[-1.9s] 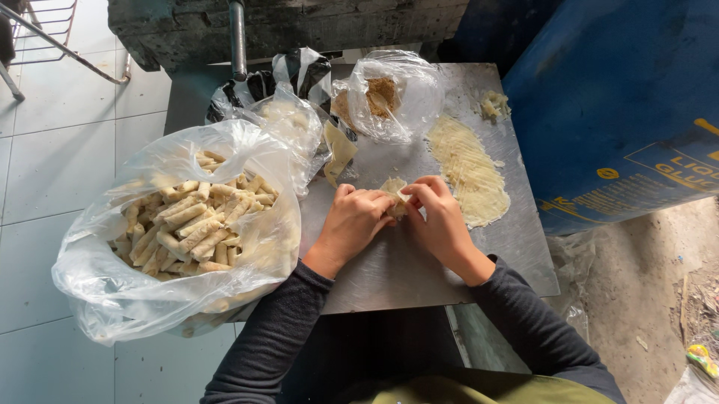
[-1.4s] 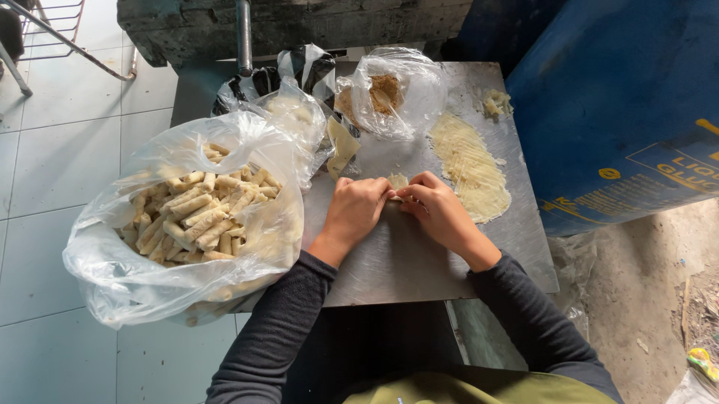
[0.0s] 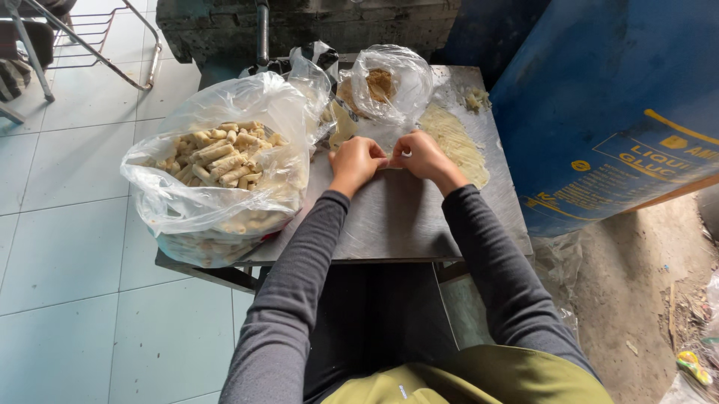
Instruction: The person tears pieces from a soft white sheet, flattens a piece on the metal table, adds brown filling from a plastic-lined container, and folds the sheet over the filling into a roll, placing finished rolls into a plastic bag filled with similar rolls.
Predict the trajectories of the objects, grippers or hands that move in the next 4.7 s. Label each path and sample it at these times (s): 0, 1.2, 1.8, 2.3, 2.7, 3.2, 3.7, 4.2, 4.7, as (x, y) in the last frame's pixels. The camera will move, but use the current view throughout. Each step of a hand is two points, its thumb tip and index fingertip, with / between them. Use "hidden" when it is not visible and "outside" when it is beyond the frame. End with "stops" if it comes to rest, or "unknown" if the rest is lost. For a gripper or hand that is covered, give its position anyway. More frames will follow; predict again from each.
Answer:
soft pastry wrapper: (390, 165) (392, 152) (266, 131) hidden hidden hidden hidden hidden hidden
soft pastry wrapper: hidden hidden hidden (462, 180) (461, 182) (478, 163) (394, 168) (400, 170) (400, 170)
small clear plastic spoon: (388, 98) (388, 98) (388, 98) (388, 98) (388, 98) (388, 98) (388, 98) (391, 97) (386, 80)
left hand: (393, 157)/(386, 151) (397, 131)/(384, 130) (276, 133)/(261, 143) (427, 202)/(433, 191) (446, 182)/(449, 178) (446, 188)/(450, 188) (382, 147)/(385, 154) (386, 167)/(382, 161) (384, 166)/(381, 159)
right hand: (373, 160)/(383, 151) (391, 112)/(401, 116) (480, 177)/(482, 176) (467, 201)/(466, 191) (460, 196)/(462, 191) (488, 139)/(484, 140) (395, 146)/(394, 141) (392, 94)/(396, 86) (393, 79)/(389, 78)

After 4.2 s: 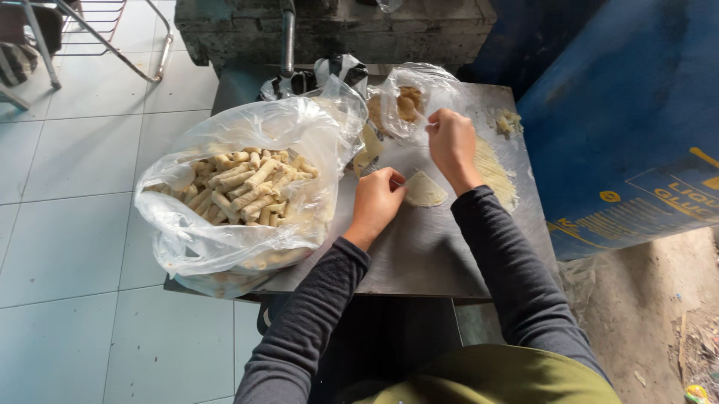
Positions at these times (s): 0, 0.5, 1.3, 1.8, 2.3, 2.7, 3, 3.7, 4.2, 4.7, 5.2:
small clear plastic spoon: (419, 116) (414, 97) (419, 110) (435, 120) (438, 188) (435, 193) (442, 201) (412, 115) stops
left hand: (406, 186)/(402, 179) (404, 185)/(400, 177) (403, 183)/(399, 177) (400, 183)/(394, 176) (394, 187)/(391, 178) (393, 187)/(391, 177) (397, 185)/(395, 178) (399, 189)/(405, 177) (412, 194)/(410, 182) (412, 199)/(409, 194) (418, 191)/(409, 189)
right hand: (420, 112)/(424, 104) (422, 96)/(418, 95) (427, 101)/(424, 97) (444, 116)/(439, 112) (467, 197)/(459, 192) (463, 201)/(456, 195) (485, 215)/(466, 206) (428, 130)/(434, 120) (441, 199)/(445, 197) (423, 200)/(420, 191) (416, 192)/(419, 190)

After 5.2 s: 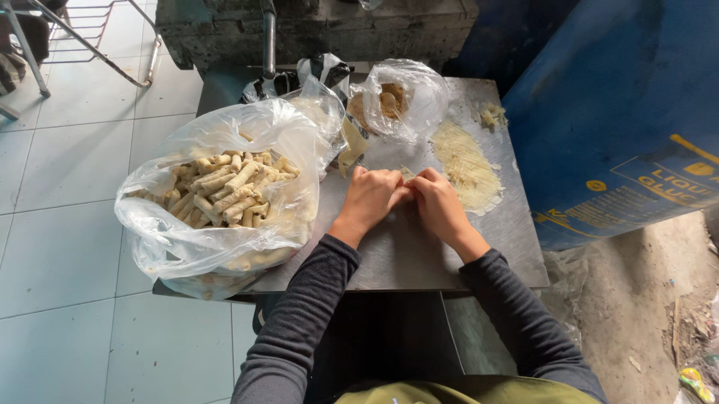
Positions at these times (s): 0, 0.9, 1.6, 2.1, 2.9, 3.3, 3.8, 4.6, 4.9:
soft pastry wrapper: (408, 180) (405, 179) (402, 177) (404, 182) (280, 170) hidden hidden hidden hidden
soft pastry wrapper: hidden hidden hidden hidden hidden (472, 197) (470, 194) (397, 185) (415, 189)
left hand: (406, 186)/(398, 185) (403, 180)/(394, 178) (400, 173)/(394, 171) (397, 176)/(388, 170) (285, 174)/(284, 178) (409, 201)/(406, 199) (453, 199)/(459, 190) (392, 160)/(392, 164) (404, 185)/(391, 178)
right hand: (405, 187)/(407, 186) (403, 179)/(411, 176) (404, 176)/(410, 171) (405, 173)/(412, 169) (488, 169)/(490, 167) (480, 211)/(480, 203) (473, 208)/(477, 199) (406, 194)/(405, 188) (437, 166)/(443, 163)

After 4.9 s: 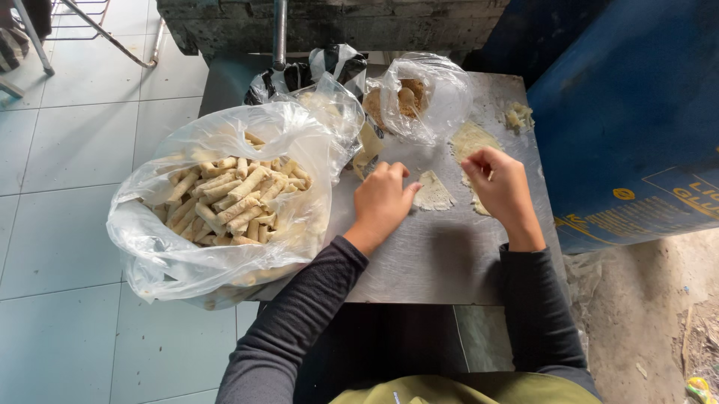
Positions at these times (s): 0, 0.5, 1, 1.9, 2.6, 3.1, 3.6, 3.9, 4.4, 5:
soft pastry wrapper: (431, 193) (431, 176) (427, 188) (427, 188) (427, 188) (427, 188) (427, 188) (427, 188) (423, 191) (422, 192)
ragged pastry sheet scrap: (366, 148) (366, 148) (378, 148) (400, 147) (406, 160) (397, 159) (338, 170) (354, 177) stops
small pastry piece: hidden hidden hidden hidden hidden (426, 142) (430, 138) (422, 184) stops
left hand: (419, 187)/(405, 178) (426, 172)/(415, 167) (369, 150)/(368, 124) (388, 133)/(368, 112) (400, 141)/(402, 139) (386, 137)/(405, 132) (380, 159)/(380, 153) (402, 180)/(393, 172) (402, 190)/(394, 190) (404, 189)/(397, 187)
right hand: (455, 168)/(461, 165) (443, 176)/(451, 171) (445, 169)/(455, 165) (404, 136)/(406, 133) (407, 138)/(402, 138) (432, 123)/(426, 123) (426, 142)/(422, 134) (425, 183)/(422, 178) (423, 184)/(427, 175) (419, 181)/(423, 176)

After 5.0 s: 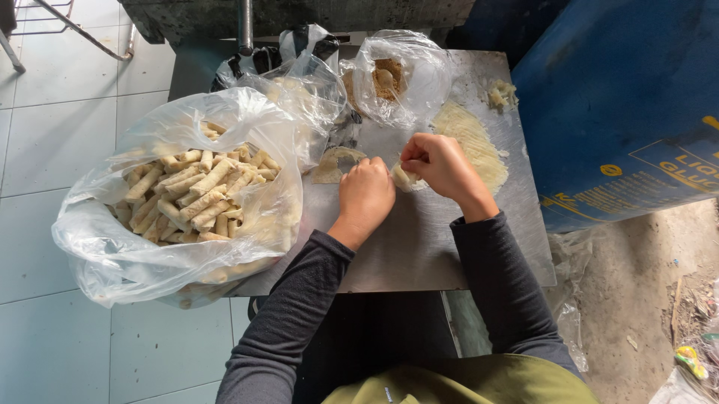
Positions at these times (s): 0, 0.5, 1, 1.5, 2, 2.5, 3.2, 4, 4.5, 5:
small clear plastic spoon: (392, 90) (392, 90) (392, 90) (397, 94) (408, 85) (406, 89) (441, 166) (435, 182) (412, 90) (397, 94)
left hand: (390, 175)/(382, 173) (384, 176)/(379, 175) (390, 177)/(381, 168) (383, 185)/(380, 179) (382, 176)/(381, 174) (401, 172)/(392, 167) (386, 173)/(385, 163) (388, 168)/(385, 161) (399, 175)/(393, 167) (407, 178)/(401, 174)
right hand: (403, 166)/(407, 161) (400, 174)/(404, 163) (411, 167)/(418, 158) (398, 110)/(406, 92) (425, 91)/(419, 89) (416, 92)/(411, 86) (473, 178)/(464, 172) (474, 197)/(456, 183) (425, 98)/(425, 95) (437, 176)/(443, 171)

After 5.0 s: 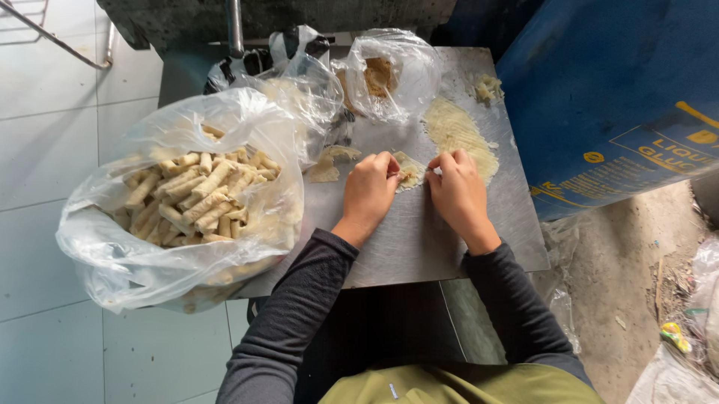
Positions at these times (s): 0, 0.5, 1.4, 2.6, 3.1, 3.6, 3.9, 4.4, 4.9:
soft pastry wrapper: (409, 173) (403, 172) (401, 172) (398, 161) (398, 159) (395, 158) (395, 152) (393, 144) (151, 186)
left hand: (400, 174)/(394, 170) (401, 194)/(394, 178) (398, 180)/(392, 174) (397, 162)/(387, 162) (396, 160)/(389, 161) (395, 158)/(389, 158) (386, 141)/(374, 133) (402, 140)/(389, 133) (205, 166)/(191, 166)
right hand: (428, 171)/(434, 166) (418, 173)/(424, 167) (406, 170)/(404, 170) (398, 159)/(405, 154) (398, 160)/(404, 152) (401, 157)/(401, 152) (394, 138)/(403, 130) (439, 105)/(448, 102) (454, 105)/(459, 103)

